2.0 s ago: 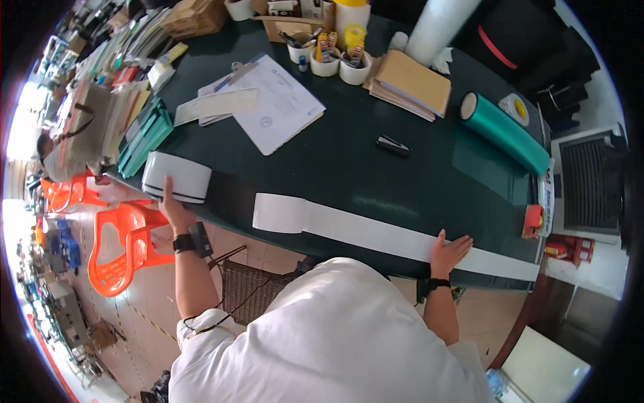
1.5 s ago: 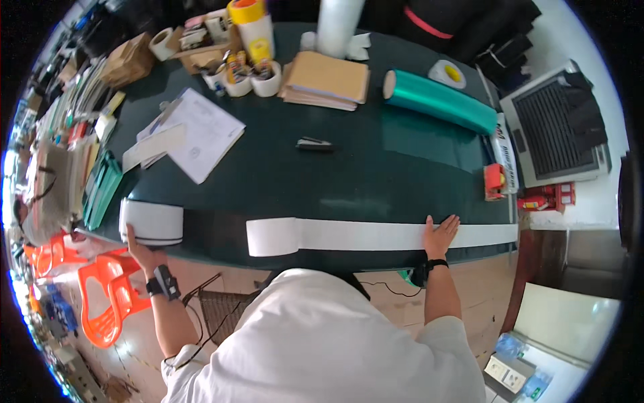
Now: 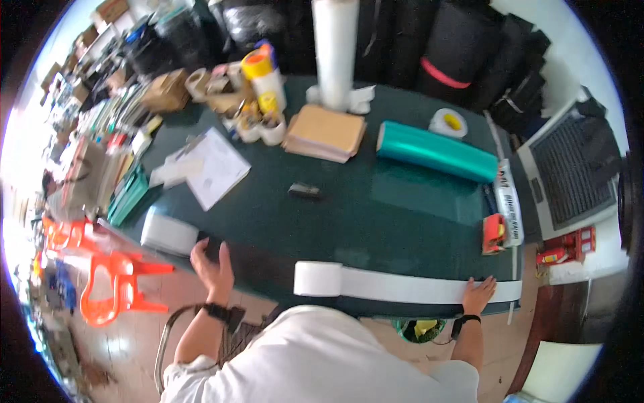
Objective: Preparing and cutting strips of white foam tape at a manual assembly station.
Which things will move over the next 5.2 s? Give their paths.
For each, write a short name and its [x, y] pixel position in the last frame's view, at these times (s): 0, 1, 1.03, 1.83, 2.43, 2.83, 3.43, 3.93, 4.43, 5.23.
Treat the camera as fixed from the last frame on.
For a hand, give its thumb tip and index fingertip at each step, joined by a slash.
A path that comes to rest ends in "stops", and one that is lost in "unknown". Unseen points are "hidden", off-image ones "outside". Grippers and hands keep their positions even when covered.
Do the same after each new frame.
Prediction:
small white tape roll: [317, 279] [317, 279] [317, 279] [292, 275] [198, 251] [186, 245] [195, 247] [203, 254] stops
left hand: [219, 245]/[204, 242] [235, 245]/[236, 226] [244, 247]/[247, 228] [297, 279]/[293, 272] [213, 251]/[215, 241] [201, 245]/[215, 240] [207, 246]/[215, 241] [214, 254]/[222, 249] stops

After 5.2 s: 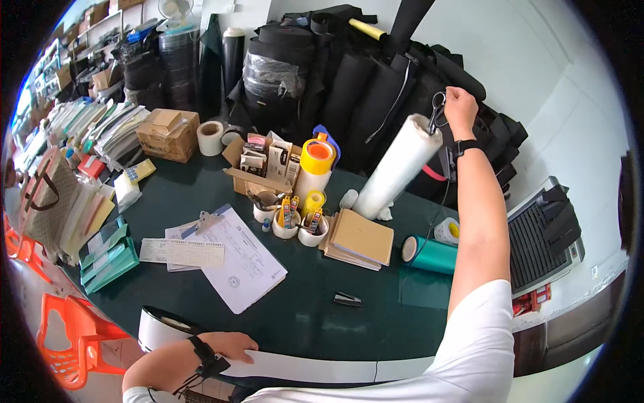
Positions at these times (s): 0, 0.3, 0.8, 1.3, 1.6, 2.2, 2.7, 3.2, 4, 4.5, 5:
small white tape roll: [233, 364] [234, 364] [235, 364] [229, 357] [228, 355] [249, 371] [249, 371] [249, 371] [232, 357] stops
large black-handled scissors: [437, 114] [441, 112] [464, 113] [564, 272] outside outside [352, 388] outside outside [254, 384] [254, 384]
left hand: [254, 364]/[256, 355] [254, 364]/[256, 355] [253, 364]/[254, 354] [249, 361]/[255, 350] [248, 362]/[252, 348] [315, 402]/[315, 391] [373, 393]/[355, 386] [317, 367]/[303, 351] [250, 358]/[255, 342] [249, 357]/[254, 340] [249, 358]/[248, 345]
right hand: [448, 88]/[448, 87] [453, 87]/[453, 86] [493, 82]/[492, 80] [621, 206]/[620, 193] outside/[539, 394] outside outside outside outside outside outside

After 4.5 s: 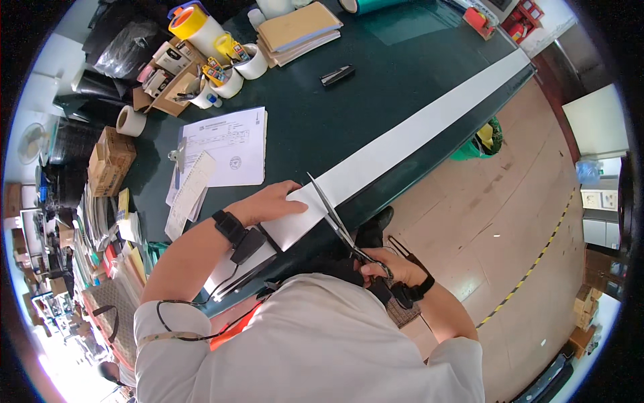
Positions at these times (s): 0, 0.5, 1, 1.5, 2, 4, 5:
small white tape roll: [289, 223] [288, 223] [285, 226] [281, 218] [272, 164] [286, 101] [286, 101]
large black-handled scissors: [342, 232] [333, 231] [351, 235] [341, 253] [414, 133] outside hidden
left hand: [304, 207]/[300, 190] [304, 209]/[299, 200] [292, 218]/[294, 203] [292, 215]/[284, 199] [280, 156]/[265, 149] outside [394, 178]/[393, 148]
right hand: [359, 271]/[360, 272] [359, 268]/[365, 269] [360, 267]/[368, 267] [374, 263]/[386, 261] [414, 182]/[420, 189] [451, 174]/[448, 180] [436, 114]/[452, 92]

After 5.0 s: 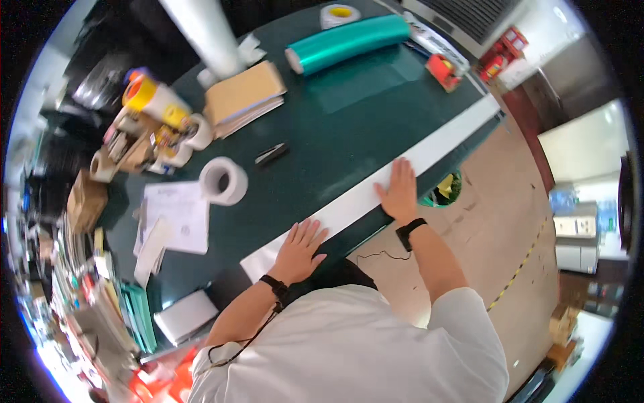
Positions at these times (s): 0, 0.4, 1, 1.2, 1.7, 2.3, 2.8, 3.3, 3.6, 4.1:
large white foam roll with black edges: [187, 317] [187, 317] [187, 317] [185, 313] [213, 300] [264, 277] [303, 248] [337, 218] [344, 205] [376, 213]
left hand: [323, 254]/[324, 226] [287, 287]/[275, 265] [199, 332]/[189, 330] [200, 317]/[184, 315] [226, 309]/[183, 297] [266, 300]/[233, 259] [325, 266]/[290, 211] [354, 228]/[317, 174] [330, 212]/[317, 191] [338, 224]/[339, 180]
right hand: [379, 184]/[400, 161] [384, 179]/[403, 155] [283, 277]/[273, 243] [283, 274]/[273, 242] [276, 294]/[263, 254] [297, 271]/[301, 227] [326, 251]/[347, 209] [342, 257]/[335, 238] [348, 234]/[347, 216] [426, 214]/[396, 206]

